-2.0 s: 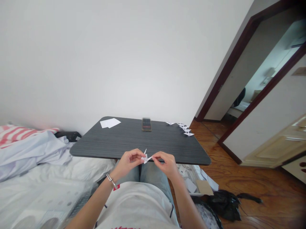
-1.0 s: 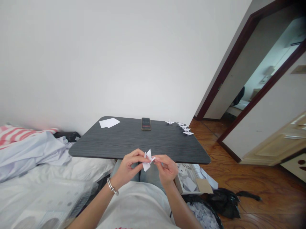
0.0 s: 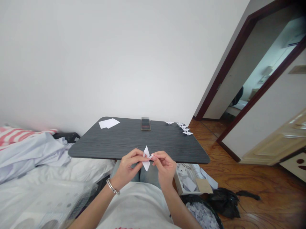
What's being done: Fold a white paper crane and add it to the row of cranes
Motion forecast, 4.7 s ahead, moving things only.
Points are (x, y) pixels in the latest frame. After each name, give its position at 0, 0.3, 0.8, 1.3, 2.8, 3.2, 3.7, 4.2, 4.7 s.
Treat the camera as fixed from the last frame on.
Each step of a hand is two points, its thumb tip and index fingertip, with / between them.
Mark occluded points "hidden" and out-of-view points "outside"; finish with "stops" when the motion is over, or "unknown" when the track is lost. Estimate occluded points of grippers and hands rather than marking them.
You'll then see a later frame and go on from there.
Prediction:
white paper crane: (147, 158) (147, 158) (147, 159) (148, 158) (144, 155) (143, 154) (142, 155) stops
left hand: (144, 162)/(150, 161) (143, 161)/(150, 161) (143, 162)/(151, 161) (144, 162)/(151, 161) (142, 158)/(145, 158) (140, 157)/(142, 160) (138, 152)/(138, 153) (137, 150)/(136, 158) (137, 149)/(135, 158)
right hand: (153, 157)/(154, 157) (152, 156)/(153, 158) (152, 156)/(155, 161) (154, 155)/(161, 146) (157, 150)/(154, 154) (143, 159)/(141, 166) (146, 159)/(147, 166) stops

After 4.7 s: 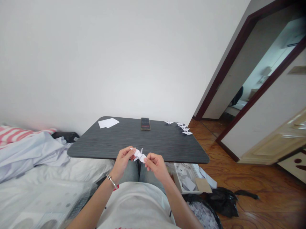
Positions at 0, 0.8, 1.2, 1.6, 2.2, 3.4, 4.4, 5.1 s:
left hand: (136, 149)/(134, 157) (139, 153)/(140, 153) (138, 151)/(139, 152) (139, 153)/(140, 156) (139, 153)/(139, 154) (139, 154)/(140, 155) (140, 153)/(142, 156) (142, 156)/(140, 159)
right hand: (144, 158)/(146, 165) (145, 155)/(144, 163) (149, 152)/(147, 153) (147, 155)/(145, 150) (146, 157)/(144, 156) (154, 152)/(148, 150) (144, 159)/(143, 160) (145, 157)/(145, 159)

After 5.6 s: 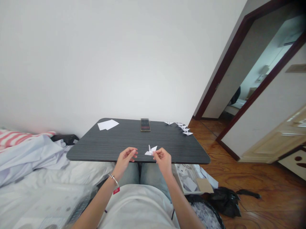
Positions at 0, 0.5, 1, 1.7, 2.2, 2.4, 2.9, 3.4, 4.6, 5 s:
white paper crane: (151, 151) (166, 146) (172, 139) (168, 124) stops
left hand: (136, 151)/(138, 151) (127, 147)/(128, 145) (128, 145)/(128, 140) stops
right hand: (154, 152)/(155, 156) (168, 148)/(168, 150) (174, 141)/(174, 143) (171, 126)/(171, 127) (172, 125)/(171, 125) (172, 125)/(171, 125) (171, 126)/(171, 125) (169, 134)/(168, 134) (160, 150)/(160, 145) (160, 151)/(160, 145)

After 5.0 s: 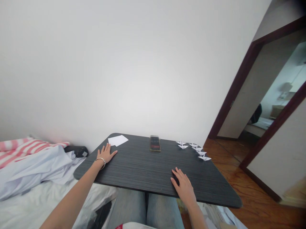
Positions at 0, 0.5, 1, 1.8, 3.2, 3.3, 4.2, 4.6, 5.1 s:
white square paper sheet: (115, 141) (112, 142) (119, 151) (152, 170) (154, 177) (154, 177) (153, 175) (153, 175) (158, 169)
left hand: (117, 151)/(110, 144) (113, 151)/(109, 147) (114, 162)/(113, 155) (141, 177)/(144, 168) (153, 198)/(158, 175) (153, 193)/(158, 175) (153, 188)/(157, 173) (152, 184)/(156, 172) (147, 168)/(147, 161)

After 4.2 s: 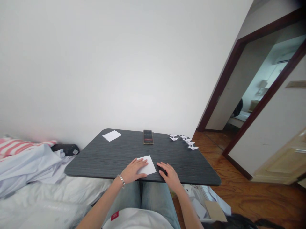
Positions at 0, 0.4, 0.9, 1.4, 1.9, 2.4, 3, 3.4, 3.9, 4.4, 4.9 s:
white square paper sheet: (146, 165) (146, 165) (150, 159) (149, 160) (148, 160) (148, 159) (148, 163) (147, 163) (149, 160) (149, 166) (148, 168)
left hand: (146, 176)/(149, 164) (145, 173)/(149, 163) (140, 160)/(140, 153) (144, 162)/(144, 158) (140, 160)/(139, 163) (140, 160)/(137, 163) (141, 162)/(141, 153) (140, 161)/(140, 156) (138, 159)/(136, 150) (142, 167)/(143, 166) (142, 168)/(143, 169)
right hand: (161, 171)/(157, 164) (157, 172)/(152, 163) (159, 168)/(155, 160) (159, 168)/(156, 161) (159, 169)/(155, 164) (158, 171)/(153, 164) (157, 171)/(154, 165) (155, 172)/(152, 164) (156, 171)/(152, 165) (155, 172)/(153, 168) (154, 172)/(154, 171)

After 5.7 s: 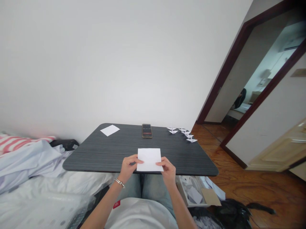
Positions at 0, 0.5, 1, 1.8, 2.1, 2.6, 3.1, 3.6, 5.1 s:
left hand: (141, 162)/(143, 164) (146, 161)/(140, 167) (146, 163)/(139, 167) (146, 163)/(140, 152) (146, 162)/(140, 152) (145, 162)/(139, 151) (145, 160)/(139, 150) (150, 163)/(143, 152) (149, 163)/(148, 169)
right hand: (157, 165)/(156, 166) (160, 161)/(159, 166) (162, 163)/(162, 171) (162, 162)/(161, 162) (162, 162)/(162, 167) (160, 162)/(157, 165) (160, 161)/(155, 163) (160, 161)/(155, 165) (162, 161)/(159, 165)

